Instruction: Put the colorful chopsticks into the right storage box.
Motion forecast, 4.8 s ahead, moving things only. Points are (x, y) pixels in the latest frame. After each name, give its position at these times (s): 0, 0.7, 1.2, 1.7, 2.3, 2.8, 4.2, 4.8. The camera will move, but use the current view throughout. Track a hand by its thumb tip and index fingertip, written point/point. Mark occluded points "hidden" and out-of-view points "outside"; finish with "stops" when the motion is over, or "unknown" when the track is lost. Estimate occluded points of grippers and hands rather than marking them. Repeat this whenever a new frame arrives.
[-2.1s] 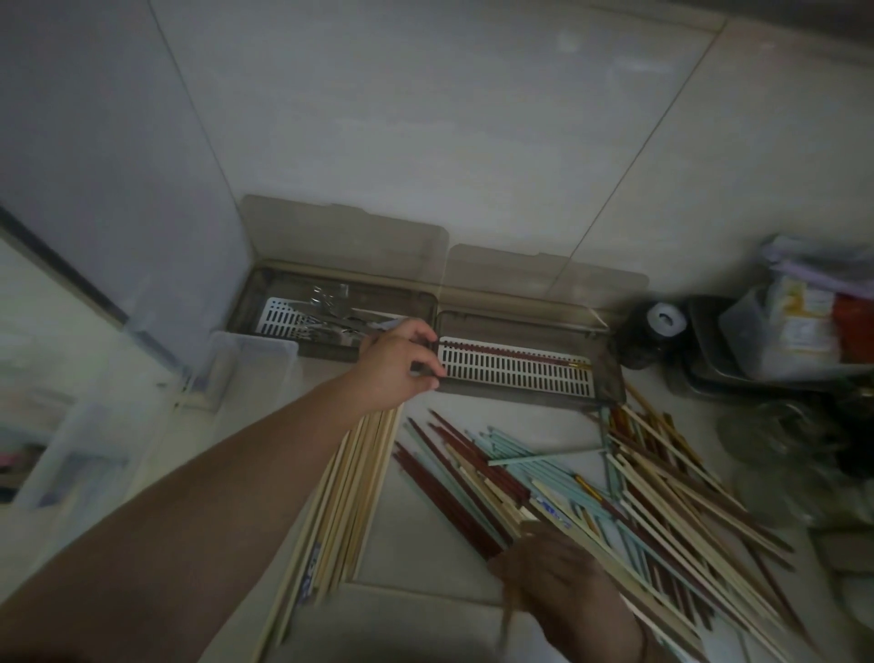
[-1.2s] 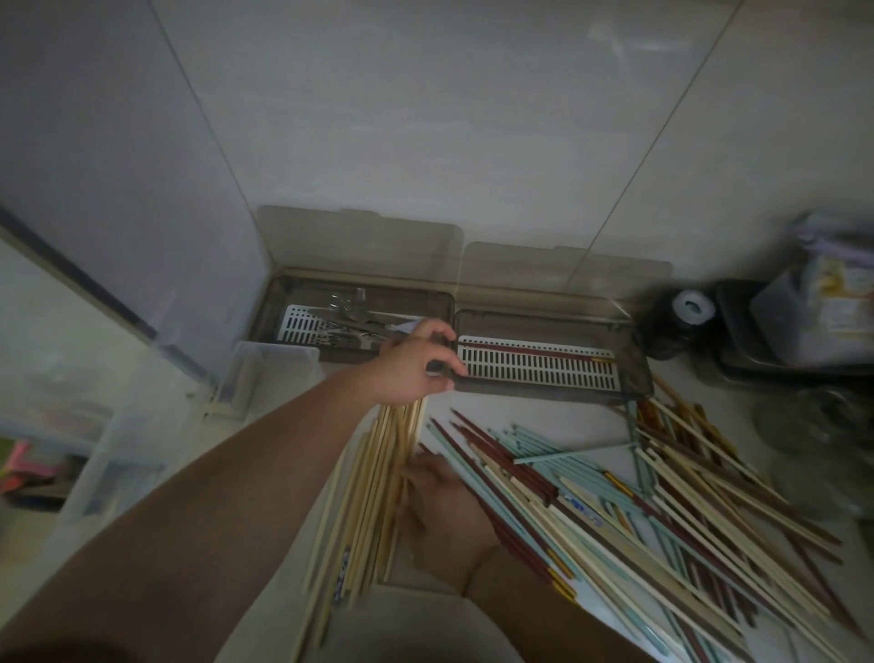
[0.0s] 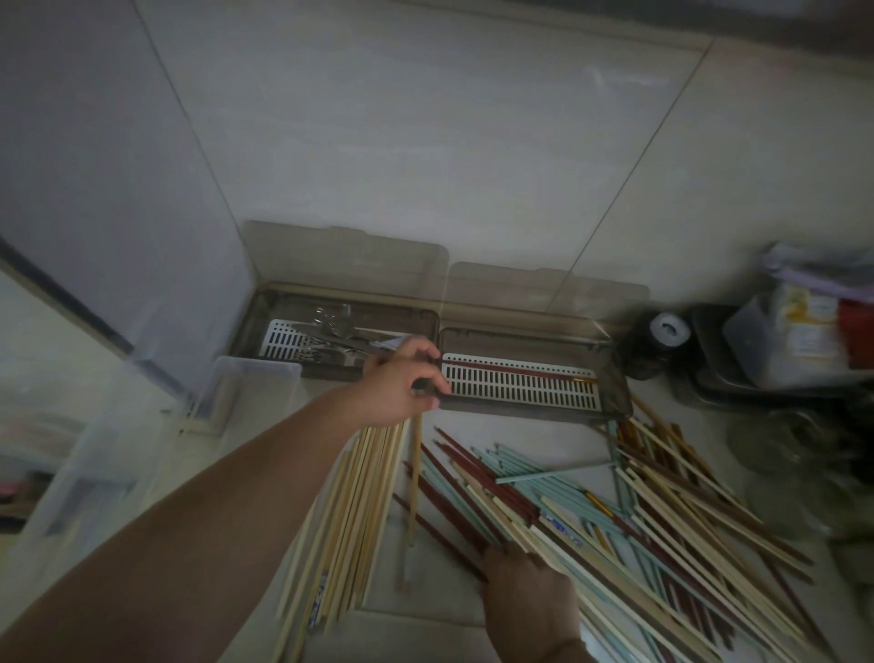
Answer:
red gold-tipped chopstick: (471, 567) (516, 373) (519, 377) (519, 377) (519, 377) hidden hidden hidden
red gold-tipped chopstick: hidden (461, 512) (461, 512) (485, 549) (518, 368) (519, 379) hidden hidden
red gold-tipped chopstick: hidden hidden hidden (490, 531) (490, 531) (490, 531) (512, 384) (511, 391)
right hand: (483, 580)/(485, 556) (560, 385)/(542, 384) (471, 533)/(480, 531) (505, 636)/(507, 594) (548, 383)/(533, 377) (539, 441)/(533, 443) (532, 389)/(522, 386) (541, 407)/(537, 400)

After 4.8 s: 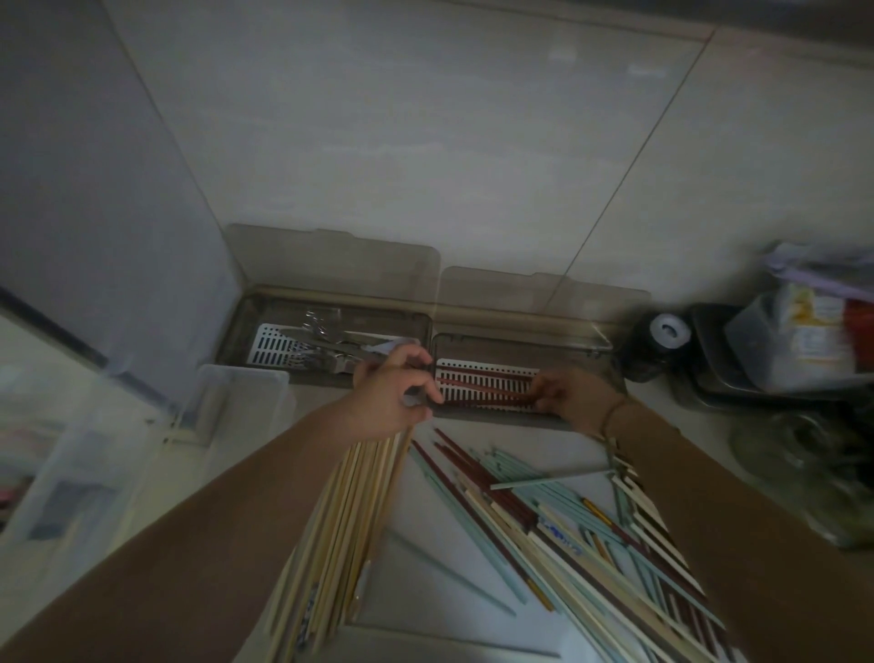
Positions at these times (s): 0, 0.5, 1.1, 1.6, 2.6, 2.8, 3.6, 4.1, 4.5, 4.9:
red gold-tipped chopstick: (481, 525) (481, 525) (479, 529) (534, 413) (521, 385) (521, 385) hidden hidden hidden hidden
red gold-tipped chopstick: hidden hidden (653, 567) (639, 553) (612, 525) (636, 550) (585, 378) (520, 386) hidden hidden
small bunch of wooden chopsticks: (612, 585) (612, 585) (612, 585) (612, 585) (612, 585) (612, 585) (612, 585) (612, 585) (612, 585) (619, 605)
left hand: (432, 413)/(439, 399) (435, 410)/(440, 400) (414, 435)/(427, 380) (403, 439)/(426, 380) (410, 429)/(428, 377) (408, 429)/(425, 378) (408, 434)/(425, 379) stops
right hand: (537, 412)/(532, 405) (511, 486)/(516, 493) (500, 604)/(504, 580) (586, 450)/(570, 448) (622, 506)/(620, 506) (610, 551)/(617, 545) (599, 374)/(624, 355) (593, 386)/(596, 384) (581, 560)/(582, 560) (684, 657)/(673, 646)

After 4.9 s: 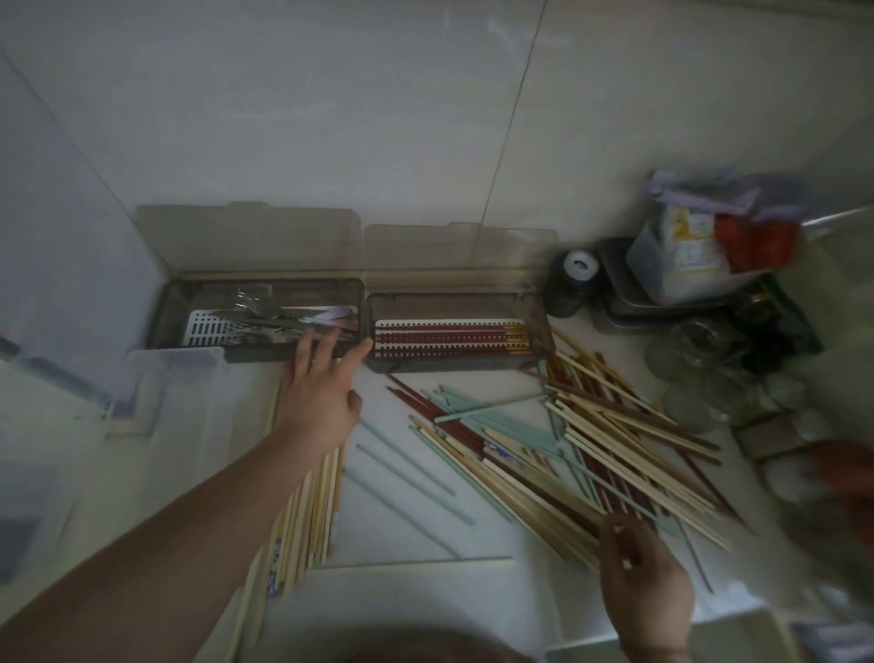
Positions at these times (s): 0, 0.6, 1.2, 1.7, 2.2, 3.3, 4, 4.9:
red gold-tipped chopstick: hidden hidden (443, 428) (443, 428) (443, 428) (443, 428) (440, 419) (448, 333)
small bunch of wooden chopsticks: (549, 495) (572, 498) (586, 469) (594, 460) stops
left hand: (350, 393)/(360, 338) (459, 472)/(473, 455) (463, 481)/(465, 468) (455, 458)/(455, 457) (419, 459)/(431, 450) (380, 353)/(375, 349) stops
right hand: (608, 528)/(601, 525) (604, 560)/(597, 550) (584, 474)/(584, 469) (529, 473)/(527, 470) (472, 466)/(475, 456) (458, 376)/(446, 373) (464, 445)/(463, 435) (510, 339)/(500, 335)

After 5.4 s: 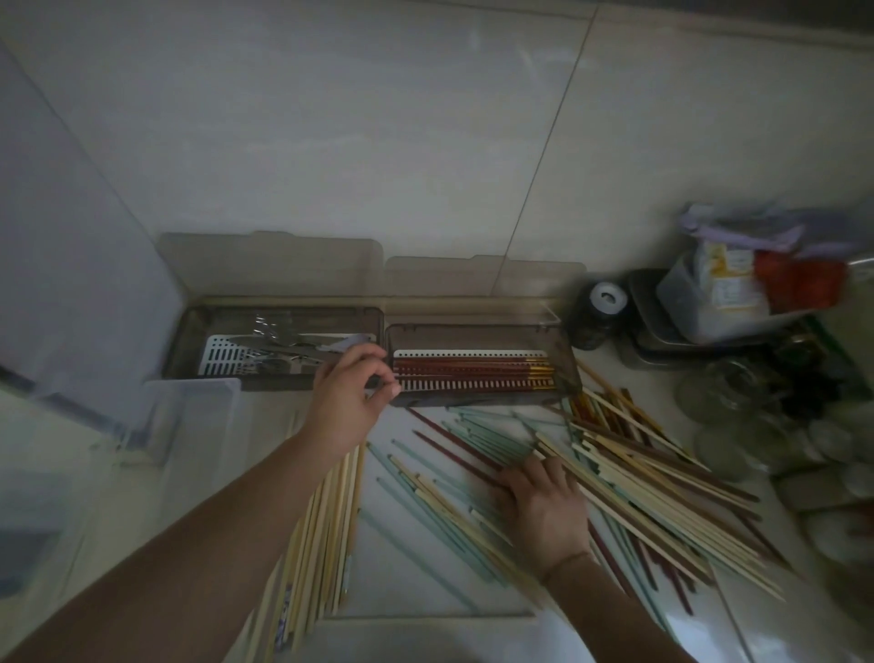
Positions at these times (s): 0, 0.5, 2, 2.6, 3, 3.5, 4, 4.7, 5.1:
red gold-tipped chopstick: (492, 480) (480, 362) (474, 367) hidden hidden hidden hidden hidden hidden
red gold-tipped chopstick: (481, 457) (481, 457) (485, 467) (474, 364) (469, 367) hidden hidden hidden hidden
red gold-tipped chopstick: (612, 563) (612, 563) (612, 563) (612, 563) (612, 563) (612, 563) (609, 558) (612, 564) (620, 581)
right hand: (504, 489)/(509, 493) (551, 390)/(536, 373) (511, 483)/(521, 495) (546, 383)/(539, 359) (518, 368)/(504, 367) (627, 485)/(620, 481) (610, 564)/(608, 559) (604, 556)/(604, 554) (603, 543)/(601, 529)

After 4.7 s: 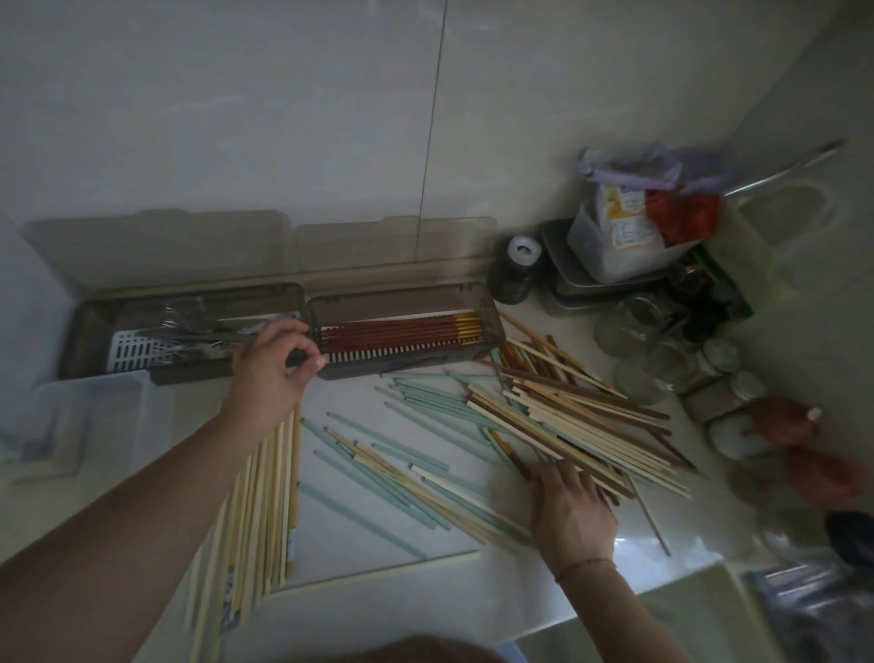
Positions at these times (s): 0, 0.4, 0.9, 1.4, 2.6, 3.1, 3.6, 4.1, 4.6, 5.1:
red gold-tipped chopstick: (544, 492) (550, 506) (483, 346) (395, 328) (402, 333) hidden hidden hidden hidden hidden
bunch of wooden chopsticks: (580, 424) (580, 424) (580, 424) hidden (584, 423) (580, 427) (562, 454) (540, 443) (419, 458) (435, 453)
left hand: (318, 364)/(312, 358) (319, 361)/(312, 356) (318, 362)/(312, 356) (324, 357)/(314, 355) (321, 358)/(312, 356) (318, 361)/(313, 357) (356, 390)/(359, 364) (358, 427)/(364, 403) (353, 439)/(349, 415) (410, 441)/(379, 411)
right hand: (537, 487)/(538, 486) (535, 475)/(534, 464) (496, 370)/(490, 354) (422, 318)/(435, 323) (531, 441)/(564, 386) (525, 435)/(557, 376) (512, 451)/(524, 424) (512, 453)/(514, 444) (366, 476)/(362, 428) (555, 388)/(548, 369)

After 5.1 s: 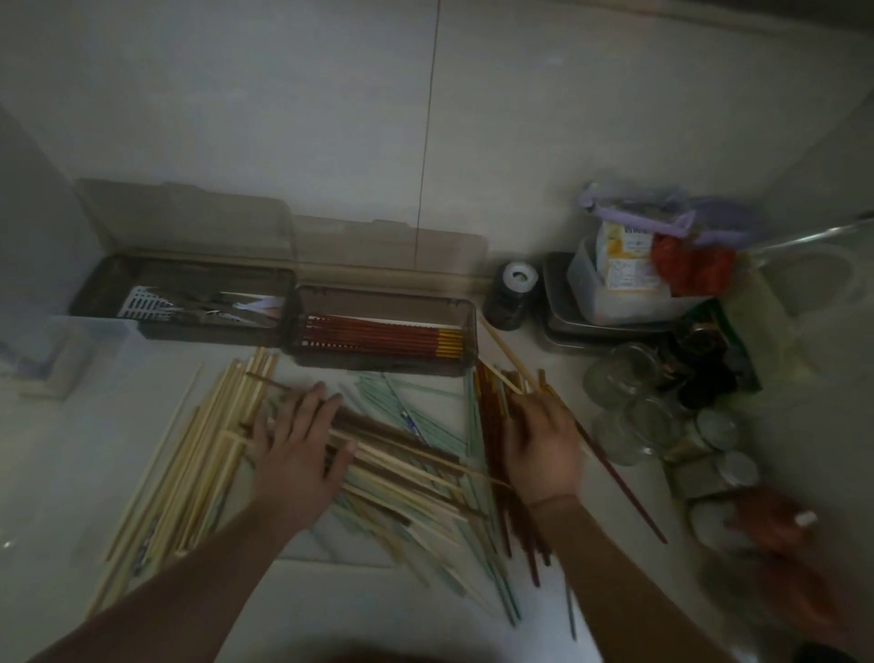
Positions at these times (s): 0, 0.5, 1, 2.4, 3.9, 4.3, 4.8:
red gold-tipped chopstick: (610, 469) (568, 415) (525, 311) (384, 337) hidden hidden hidden
red gold-tipped chopstick: (544, 451) (544, 451) (544, 451) (553, 455) (510, 365) (368, 287) (360, 312)
left hand: (351, 440)/(336, 406) (329, 368)/(303, 331) (314, 350)/(303, 355) (311, 343)/(301, 330) (311, 342)/(302, 326) (313, 339)/(279, 296) (313, 340)/(276, 297)
right hand: (513, 422)/(513, 401) (572, 410)/(565, 413) (554, 281)/(581, 235) (539, 446)/(537, 447) (519, 382)/(509, 386) (412, 306)/(401, 295) (407, 328)/(389, 322)

